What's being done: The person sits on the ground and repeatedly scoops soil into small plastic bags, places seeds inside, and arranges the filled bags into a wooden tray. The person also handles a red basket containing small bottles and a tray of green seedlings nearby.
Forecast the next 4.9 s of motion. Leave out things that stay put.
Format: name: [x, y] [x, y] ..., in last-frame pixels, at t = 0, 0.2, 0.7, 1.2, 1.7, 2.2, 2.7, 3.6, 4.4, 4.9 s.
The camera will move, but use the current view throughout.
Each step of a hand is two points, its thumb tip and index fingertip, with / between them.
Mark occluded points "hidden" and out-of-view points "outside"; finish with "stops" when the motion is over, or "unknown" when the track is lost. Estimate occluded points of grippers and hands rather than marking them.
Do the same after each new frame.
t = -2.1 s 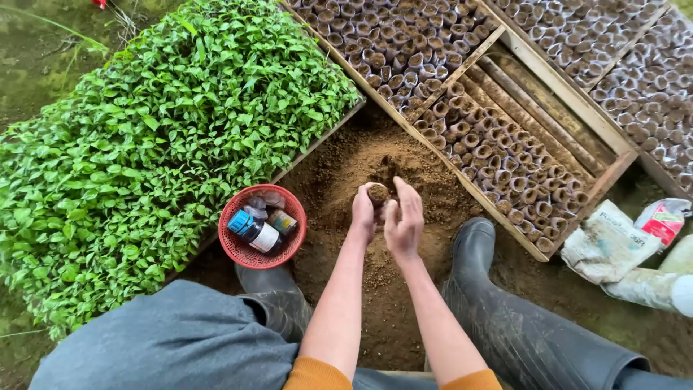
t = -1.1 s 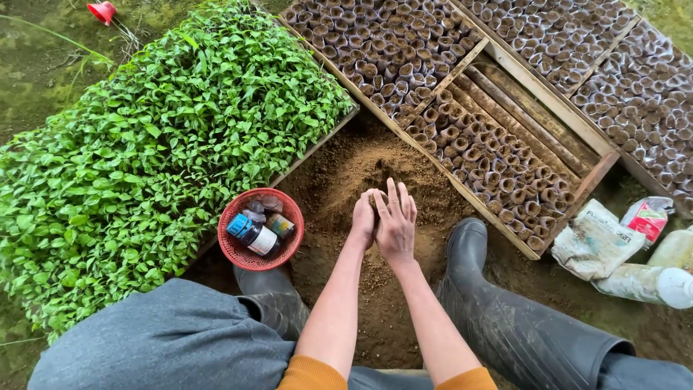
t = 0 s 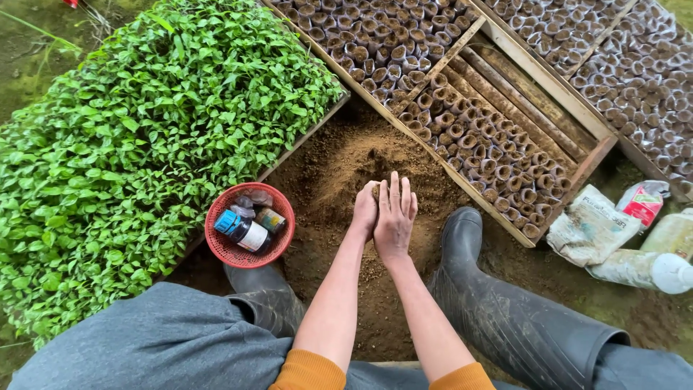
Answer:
small soil-filled plastic bag: [376, 193] [380, 193] [384, 195] [389, 193] [384, 195] [374, 199] [371, 199] [370, 201] [371, 210] [390, 195]
left hand: [376, 183]/[392, 191] [381, 187]/[394, 193] [385, 186]/[398, 191] [379, 177]/[394, 186] [378, 180]/[391, 188] [368, 183]/[384, 185] [354, 176]/[383, 184] [341, 180]/[378, 186] [344, 190]/[376, 202] [348, 185]/[369, 190]
right hand: [386, 201]/[382, 180] [388, 201]/[385, 180] [386, 202]/[379, 184] [404, 203]/[403, 180] [408, 204]/[401, 177] [392, 207]/[372, 188] [383, 208]/[374, 188] [384, 208]/[373, 191] [372, 221]/[371, 200] [382, 205]/[382, 192]

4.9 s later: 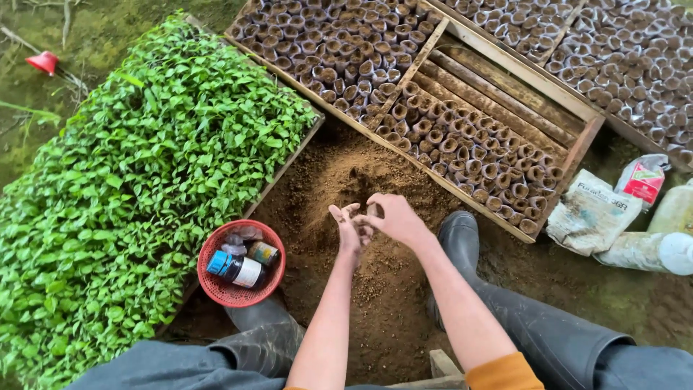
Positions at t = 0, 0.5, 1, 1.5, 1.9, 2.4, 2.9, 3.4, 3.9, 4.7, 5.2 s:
small soil-filled plastic bag: [375, 211] [463, 95] [445, 88] [447, 96] [450, 89] hidden hidden hidden hidden hidden hidden
small clear plastic bag: hidden hidden hidden hidden hidden hidden hidden hidden hidden [334, 230] [368, 219]
left hand: [334, 205]/[357, 206] [394, 278]/[381, 229] [395, 273]/[381, 227] [395, 273]/[380, 229] [395, 273]/[382, 226] [369, 240]/[364, 225] [330, 245]/[349, 244] [179, 263]/[196, 257] [82, 311]/[100, 304] [329, 242]/[327, 222] [360, 220]/[356, 209]
right hand: [369, 222]/[368, 209] [461, 103]/[461, 94] [445, 95]/[445, 91] [449, 99]/[442, 95] [474, 67]/[468, 49] [379, 257]/[374, 232] [356, 271]/[350, 243] [246, 274]/[244, 270] [232, 273]/[233, 271] [337, 233]/[330, 226] [372, 228]/[370, 228]

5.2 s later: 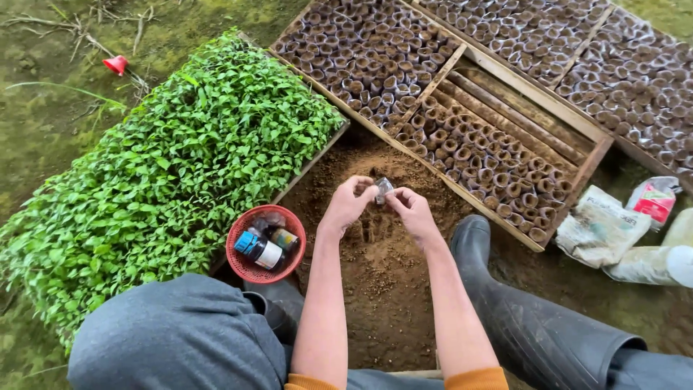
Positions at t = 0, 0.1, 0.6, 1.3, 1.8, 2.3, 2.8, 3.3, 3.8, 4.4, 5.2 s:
left hand: [376, 190]/[373, 182] [370, 180]/[366, 172] [376, 195]/[368, 169] [373, 194]/[367, 171] [370, 186]/[363, 169] [366, 185]/[359, 167] [365, 173]/[357, 164] [377, 185]/[364, 166] [372, 182]/[359, 162] [379, 188]/[367, 166] [381, 192]/[360, 156]
right hand: [385, 197]/[384, 198] [384, 197]/[383, 198] [377, 200]/[377, 203] [383, 202]/[381, 194] [383, 197]/[383, 193] [394, 185]/[389, 181] [389, 186]/[386, 186] [387, 188]/[386, 187] [387, 195]/[390, 193] [388, 191]/[392, 192] [393, 188]/[396, 193]

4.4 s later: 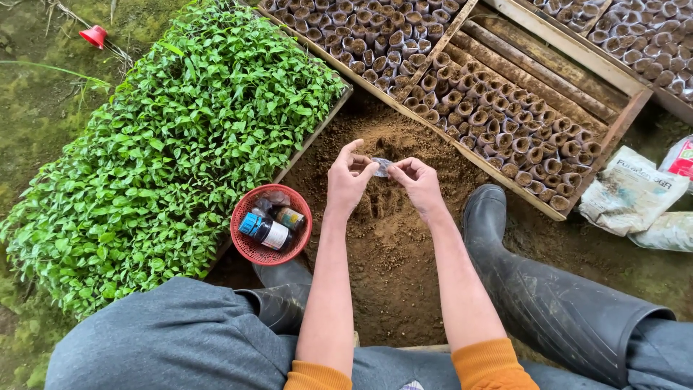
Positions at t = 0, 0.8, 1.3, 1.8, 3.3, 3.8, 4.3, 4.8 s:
small clear plastic bag: [381, 168] [386, 164] [378, 165] [346, 181] [361, 196] [354, 195] [361, 189] [351, 197]
left hand: [378, 166]/[363, 142] [380, 171]/[355, 132] [378, 168]/[364, 144] [338, 178]/[321, 161] [382, 215]/[368, 212] [372, 212]/[365, 210] [372, 204]/[369, 187] [365, 216]/[361, 214]
right hand: [388, 168]/[392, 169] [392, 165]/[396, 169] [382, 166]/[384, 168] [358, 201]/[375, 170] [371, 176]/[376, 165] [357, 194]/[366, 162] [374, 180]/[368, 163] [367, 176]/[381, 178]

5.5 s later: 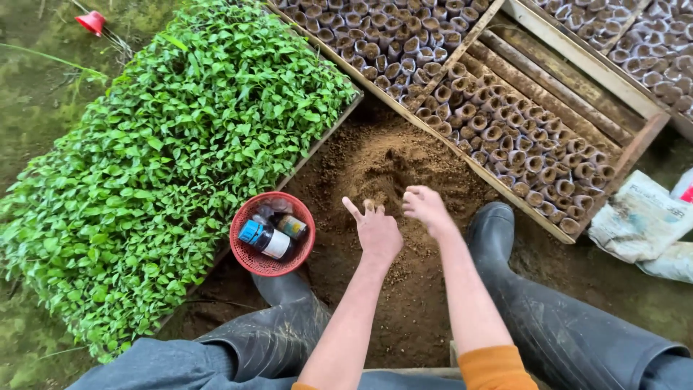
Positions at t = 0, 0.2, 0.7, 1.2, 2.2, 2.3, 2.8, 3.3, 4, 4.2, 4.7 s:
small clear plastic bag: [375, 207] [366, 213] [369, 207] [370, 209] [351, 210] [350, 210] [367, 204] [365, 203] [373, 202] stops
left hand: [388, 231]/[385, 225] [381, 237]/[375, 230] [378, 224]/[380, 223] [386, 238]/[378, 230] [372, 233]/[362, 228] [369, 235]/[361, 230] [389, 231]/[377, 222] [380, 226]/[372, 217] [388, 231]/[380, 223] [383, 223]/[380, 217] [390, 229]/[382, 219]
right hand: [406, 192]/[409, 187] [387, 179]/[387, 183] [403, 177]/[396, 174] [404, 166]/[394, 173] [359, 196]/[353, 182] [369, 197]/[359, 186] [390, 206]/[394, 192] [380, 198]/[377, 181] [401, 194]/[402, 185] [393, 197]/[389, 181] [390, 187]/[395, 187]

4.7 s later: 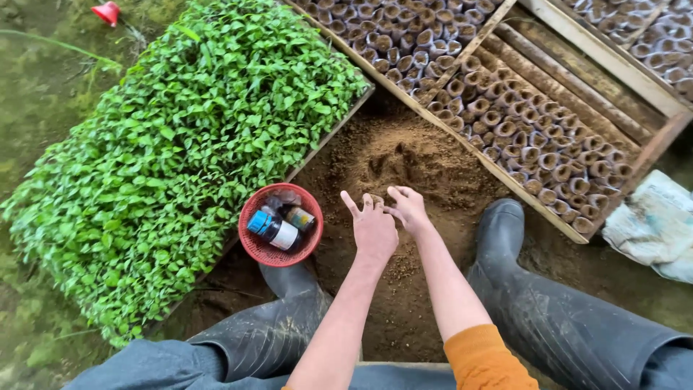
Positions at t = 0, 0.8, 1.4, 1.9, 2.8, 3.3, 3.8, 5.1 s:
small clear plastic bag: [374, 202] [364, 205] [368, 198] [370, 202] [373, 207] [365, 207] [365, 213] [395, 196]
left hand: [390, 228]/[381, 218] [379, 228]/[375, 222] [378, 218]/[377, 209] [384, 225]/[377, 216] [378, 224]/[375, 207] [349, 220]/[354, 220] [350, 195]/[368, 203] [387, 176]/[404, 182]
right hand: [389, 186]/[394, 186] [396, 186]/[381, 180] [381, 203]/[374, 181] [395, 199]/[377, 198] [383, 208]/[370, 203] [370, 213]/[369, 210] [369, 215]/[373, 209] [413, 203]/[393, 191]

